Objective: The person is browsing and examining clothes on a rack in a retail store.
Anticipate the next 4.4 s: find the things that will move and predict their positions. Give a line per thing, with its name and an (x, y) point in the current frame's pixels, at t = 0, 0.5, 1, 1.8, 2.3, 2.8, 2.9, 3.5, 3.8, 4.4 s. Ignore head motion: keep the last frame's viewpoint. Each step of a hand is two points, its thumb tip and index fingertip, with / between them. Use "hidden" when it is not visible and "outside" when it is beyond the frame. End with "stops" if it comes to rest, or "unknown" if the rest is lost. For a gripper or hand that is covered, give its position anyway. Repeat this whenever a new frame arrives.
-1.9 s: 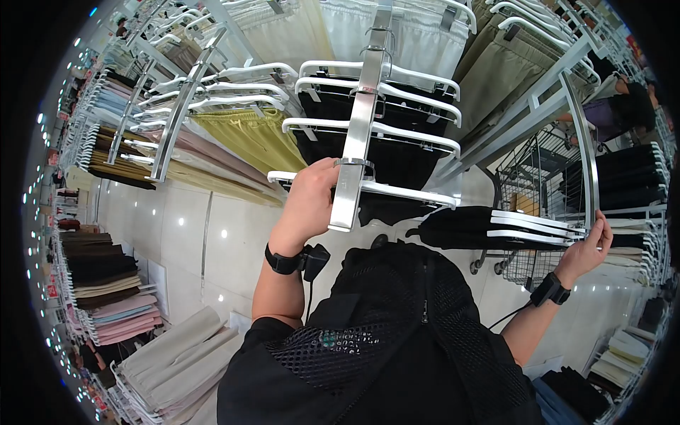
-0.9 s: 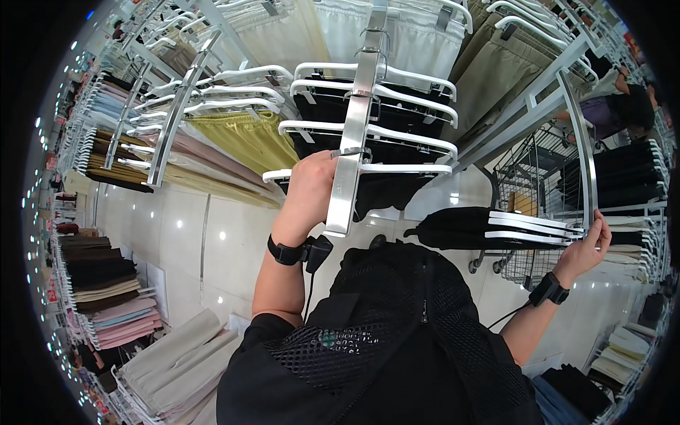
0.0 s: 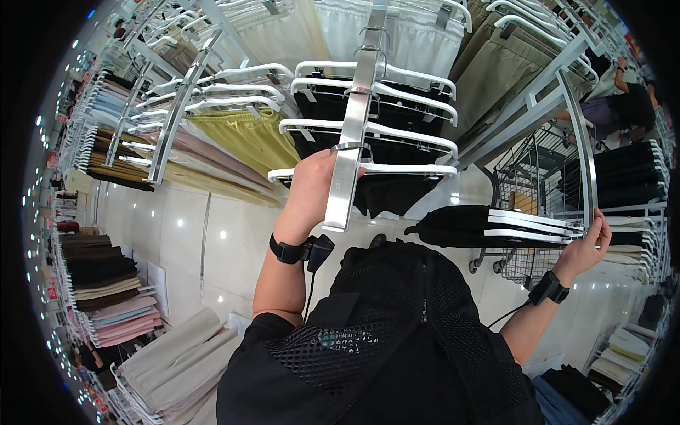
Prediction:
left hand: (359, 173)/(359, 162) (359, 173)/(358, 161) (357, 172)/(360, 160) (362, 168)/(354, 157) (356, 171)/(359, 161) (353, 172)/(352, 161) (355, 171)/(351, 161) (372, 205)/(359, 209) (414, 204)/(402, 206) (526, 219)/(524, 214)
right hand: (599, 218)/(599, 213) (599, 218)/(599, 214) (599, 218)/(599, 213) (599, 218)/(599, 214) (599, 218)/(599, 213) (599, 218)/(599, 213) (599, 218)/(599, 213) (597, 219)/(597, 214) (594, 218)/(595, 216) (577, 228)/(588, 218)

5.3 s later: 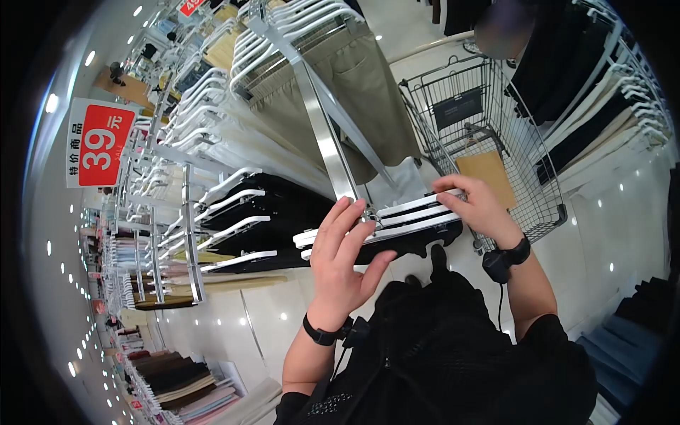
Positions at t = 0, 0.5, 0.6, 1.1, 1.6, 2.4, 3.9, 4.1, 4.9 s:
black shorts on white hanger: (398, 209) (397, 213) (396, 214) (379, 185) (366, 153) (348, 121) stops
black shorts on white hanger: (402, 221) (402, 221) (402, 221) (402, 221) (402, 221) (407, 233) (375, 156) (373, 157) (351, 142)
left hand: (388, 242)/(371, 220) (374, 227)/(370, 218) (373, 226)/(368, 217) (377, 215)/(372, 204) (367, 207)/(365, 196) (381, 232)/(375, 206) (386, 231)/(372, 211) (385, 230)/(372, 209) (374, 220)/(337, 178)
right hand: (440, 197)/(434, 185) (452, 242)/(446, 225) (450, 233)/(445, 218) (424, 150)/(423, 147) (383, 90)/(386, 89) (442, 185)/(426, 177) (394, 98)/(401, 98) (398, 102)/(403, 101) (434, 198)/(419, 188)

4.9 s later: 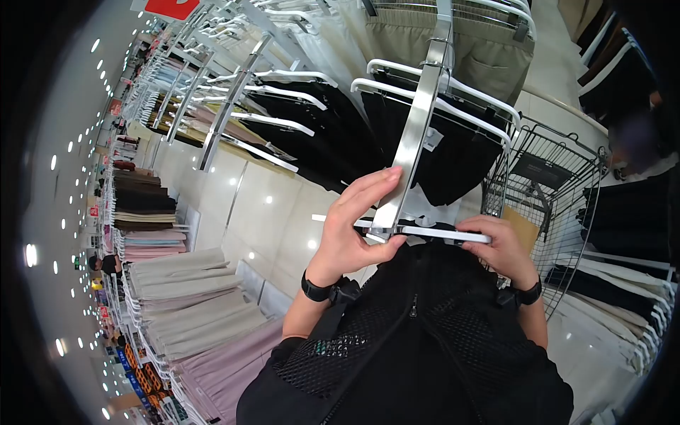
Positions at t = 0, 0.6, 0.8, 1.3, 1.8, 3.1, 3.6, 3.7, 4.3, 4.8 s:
black shorts on white hanger: (416, 234) (426, 213) (433, 200) (444, 181) (443, 172) (394, 166) stops
left hand: (401, 234)/(400, 174) (399, 228)/(374, 162) (400, 229)/(391, 175) (404, 234)/(396, 179) (405, 236)/(396, 181) (395, 241)/(391, 189) (380, 254)/(370, 185) (357, 238)/(345, 189) (334, 314)/(333, 317) (307, 298)/(311, 299)
right hand: (463, 246)/(460, 227) (475, 217)/(475, 203) (483, 202)/(485, 189) (492, 170)/(494, 158) (494, 173)/(492, 159) (440, 231)/(441, 233) (438, 219)/(438, 227) (430, 221)/(431, 227) (430, 257)/(433, 259) (392, 252)/(396, 250)

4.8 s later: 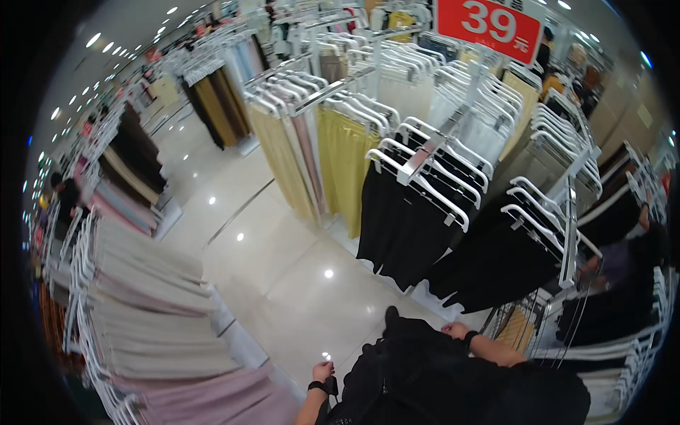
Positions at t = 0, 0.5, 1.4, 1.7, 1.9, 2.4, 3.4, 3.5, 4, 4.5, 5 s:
light beige shorts on white hanger: (367, 109) (367, 109) (367, 109) (367, 109) (367, 109) (351, 103) (295, 112) (293, 112) (283, 110) stops
light beige shorts on white hanger: (356, 116) (356, 116) (356, 116) (356, 116) (356, 116) (343, 111) (298, 125) (297, 125) (288, 129) stops
yellow-green shorts on white hanger: (345, 165) (345, 165) (345, 165) (345, 165) (345, 165) (325, 142) (283, 137) (280, 135) (281, 119) stops
left hand: (332, 360)/(333, 362) (306, 359)/(306, 363) (250, 246)/(251, 250) (247, 226)/(249, 230) (252, 238)/(253, 242) (242, 240)/(242, 245) (259, 199)/(257, 201) (261, 194)/(259, 198) (275, 180)/(277, 184) (254, 124)/(266, 124) (283, 110)/(289, 106)
right hand: (439, 325)/(440, 324) (389, 289)/(391, 288) (350, 254)/(352, 257) (321, 139)/(326, 134) (331, 80)/(340, 73) (335, 78)/(349, 68) (273, 109)/(289, 95) (271, 111)/(287, 97) (290, 104)/(292, 97) stops

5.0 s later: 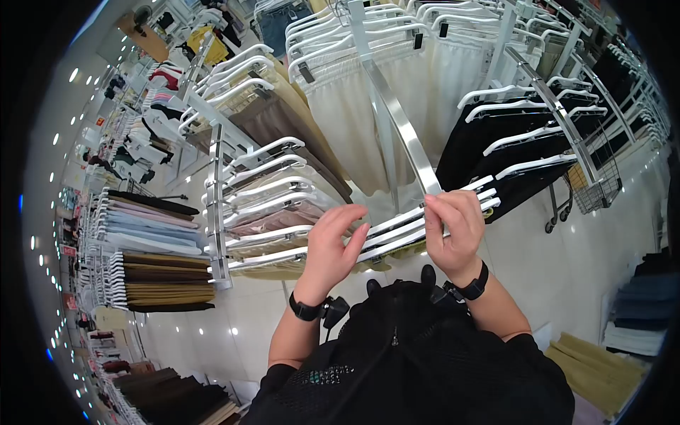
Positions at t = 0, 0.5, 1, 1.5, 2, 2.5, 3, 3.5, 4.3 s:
light beige shorts on white hanger: (402, 220) (418, 214) (435, 186) (395, 176) (394, 155) (369, 126) stops
light beige shorts on white hanger: (404, 233) (404, 233) (404, 233) (404, 233) (404, 233) (404, 233) (396, 225) (392, 186) (383, 164)
left hand: (368, 223)/(367, 208) (391, 227)/(392, 223) (381, 196)/(372, 199) (360, 137)/(352, 142) (358, 119)/(353, 122) (378, 222)/(379, 203) (385, 223)/(379, 222) (364, 169)/(357, 171) (350, 145)/(348, 142)
right hand: (426, 205)/(426, 195) (416, 222)/(419, 216) (417, 230)/(414, 227) (412, 237)/(412, 229) (411, 237)/(409, 228) (410, 233)/(409, 226) (411, 228)/(410, 217) (415, 228)/(422, 220) (417, 234)/(430, 227)

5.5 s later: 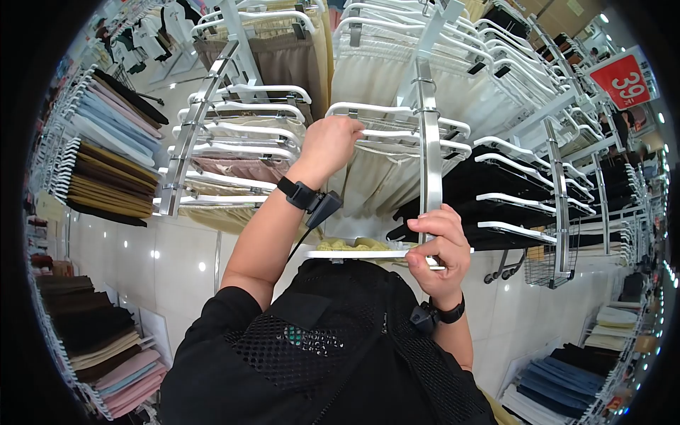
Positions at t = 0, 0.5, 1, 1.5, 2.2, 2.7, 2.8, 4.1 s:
light beige shorts on white hanger: (388, 170) (392, 151) stops
yellow-green shorts on white hanger: (372, 249) (372, 249) (386, 251) (387, 225) (394, 197) (396, 199) (396, 199) (376, 224)
left hand: (358, 132)/(359, 128) (366, 193)/(371, 171) (359, 250)/(362, 242) (362, 189)/(362, 184) (365, 166)/(365, 161) (364, 171)/(366, 163) (364, 171)/(366, 164) (217, 251)/(217, 248)
right hand: (401, 253)/(416, 253) (400, 253)/(416, 253) (400, 254)/(412, 249) (401, 250)/(410, 234) (402, 252)/(411, 247) (399, 253)/(415, 253) stops

